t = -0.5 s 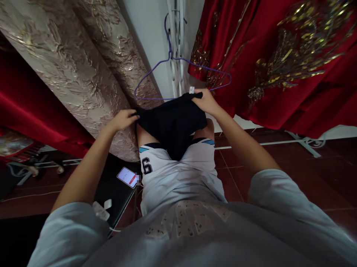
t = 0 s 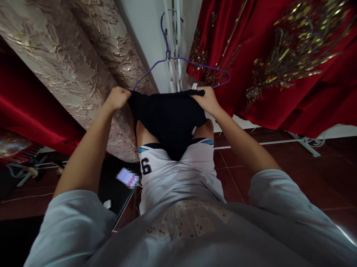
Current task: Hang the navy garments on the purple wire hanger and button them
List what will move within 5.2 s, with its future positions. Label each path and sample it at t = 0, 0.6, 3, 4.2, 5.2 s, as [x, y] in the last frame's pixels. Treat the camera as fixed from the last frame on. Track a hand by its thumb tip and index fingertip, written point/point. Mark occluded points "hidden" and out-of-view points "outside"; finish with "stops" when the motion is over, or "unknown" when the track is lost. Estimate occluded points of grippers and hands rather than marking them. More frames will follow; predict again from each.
navy garment: [170, 120] [179, 118] [169, 108] [177, 106] [176, 105]
purple wire hanger: [174, 67] [177, 64] [184, 65] [182, 66] [182, 66]
right hand: [191, 95]/[200, 97] [216, 95]/[219, 102] [200, 95]/[209, 73] [177, 124]/[179, 133] [177, 110]/[178, 116]

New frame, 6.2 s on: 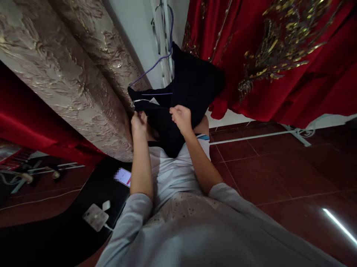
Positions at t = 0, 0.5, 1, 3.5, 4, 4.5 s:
navy garment: [180, 100] [180, 128] [170, 124] [181, 96] [162, 122] [140, 127]
purple wire hanger: [167, 63] [167, 63] [167, 63] [167, 63] [134, 77] [117, 94]
left hand: [138, 104]/[139, 111] [173, 109]/[175, 110] [145, 126]/[144, 128] [168, 77]/[173, 61] [142, 78]/[146, 78] [125, 96]/[122, 100]
right hand: [172, 109]/[173, 114] [168, 124]/[167, 123] [180, 95]/[180, 96] [218, 59]/[212, 69] [165, 141]/[184, 138] [173, 102]/[169, 95]

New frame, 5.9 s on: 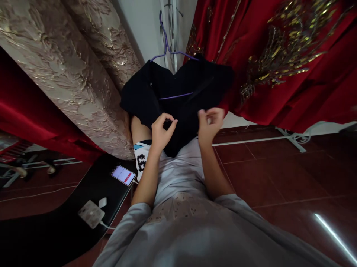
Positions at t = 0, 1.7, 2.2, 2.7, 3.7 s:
navy garment: [176, 102] [174, 102] [179, 100] [184, 103] [182, 128]
left hand: [176, 121]/[173, 123] [162, 67]/[155, 67] [130, 108]/[144, 106] [157, 112]/[162, 117] [165, 122]/[164, 123]
right hand: [202, 109]/[205, 110] [172, 90]/[176, 97] [182, 112]/[180, 117] [179, 114]/[179, 119] [180, 107]/[177, 101]

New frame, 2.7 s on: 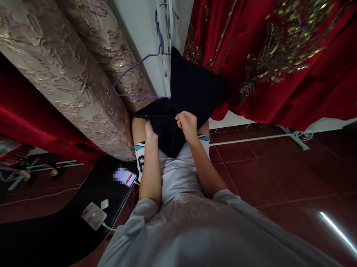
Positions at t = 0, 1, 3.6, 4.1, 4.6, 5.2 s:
navy garment: [183, 102] [181, 128] [178, 103] [173, 101] [173, 93] [136, 124]
purple wire hanger: [159, 61] [159, 61] [166, 58] [163, 56] [151, 41] [121, 91]
left hand: [156, 113]/[162, 117] [164, 122]/[163, 123] [145, 71]/[143, 69] [137, 72]/[136, 70] [142, 48]/[136, 40] [129, 98]/[123, 95]
right hand: [178, 114]/[178, 119] [179, 106]/[176, 101] [222, 73]/[222, 71] [218, 64]/[209, 80] [206, 40]/[200, 56] [172, 101]/[171, 93]

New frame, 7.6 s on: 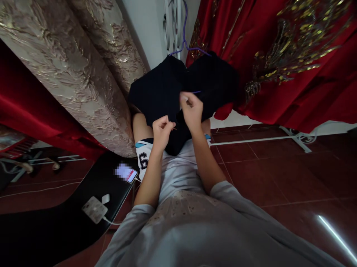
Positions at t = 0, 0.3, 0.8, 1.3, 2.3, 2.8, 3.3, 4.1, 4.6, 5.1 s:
navy garment: [178, 96] [179, 98] [177, 97] [176, 97] [186, 99] [191, 113] [181, 124] [174, 116] [188, 100] [182, 99]
purple wire hanger: [185, 52] [185, 52] [185, 52] [185, 52] [185, 52] [185, 52] [185, 52] [184, 58] [185, 44] [185, 47]
left hand: [174, 123]/[168, 131] [178, 116]/[172, 126] [175, 123]/[174, 122] [187, 129]/[187, 130] unknown
right hand: [180, 98]/[178, 93] [181, 119]/[184, 124] [179, 120]/[182, 129] [195, 61]/[190, 74] [182, 111]/[178, 118] [172, 115]/[171, 111] [179, 96]/[177, 97] [196, 92]/[199, 97] unknown

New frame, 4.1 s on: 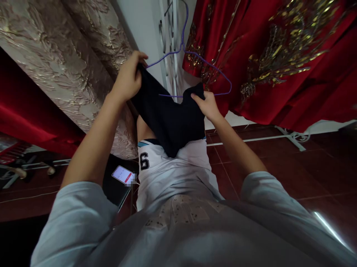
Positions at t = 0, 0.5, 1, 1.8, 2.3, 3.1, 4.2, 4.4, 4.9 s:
navy garment: [172, 117] [186, 101] [180, 100] [149, 132] [170, 91] [175, 96] [170, 98] [173, 99] [172, 100]
purple wire hanger: [182, 61] [182, 47] [181, 50] [135, 103] [160, 37] [165, 50] stops
left hand: [147, 77]/[148, 65] [147, 65]/[139, 56] [151, 67]/[146, 68] [145, 106]/[146, 109] [155, 105]/[163, 93] [175, 124]/[163, 118] [179, 120]/[181, 114] [169, 79]/[167, 70] [171, 71]/[166, 74]

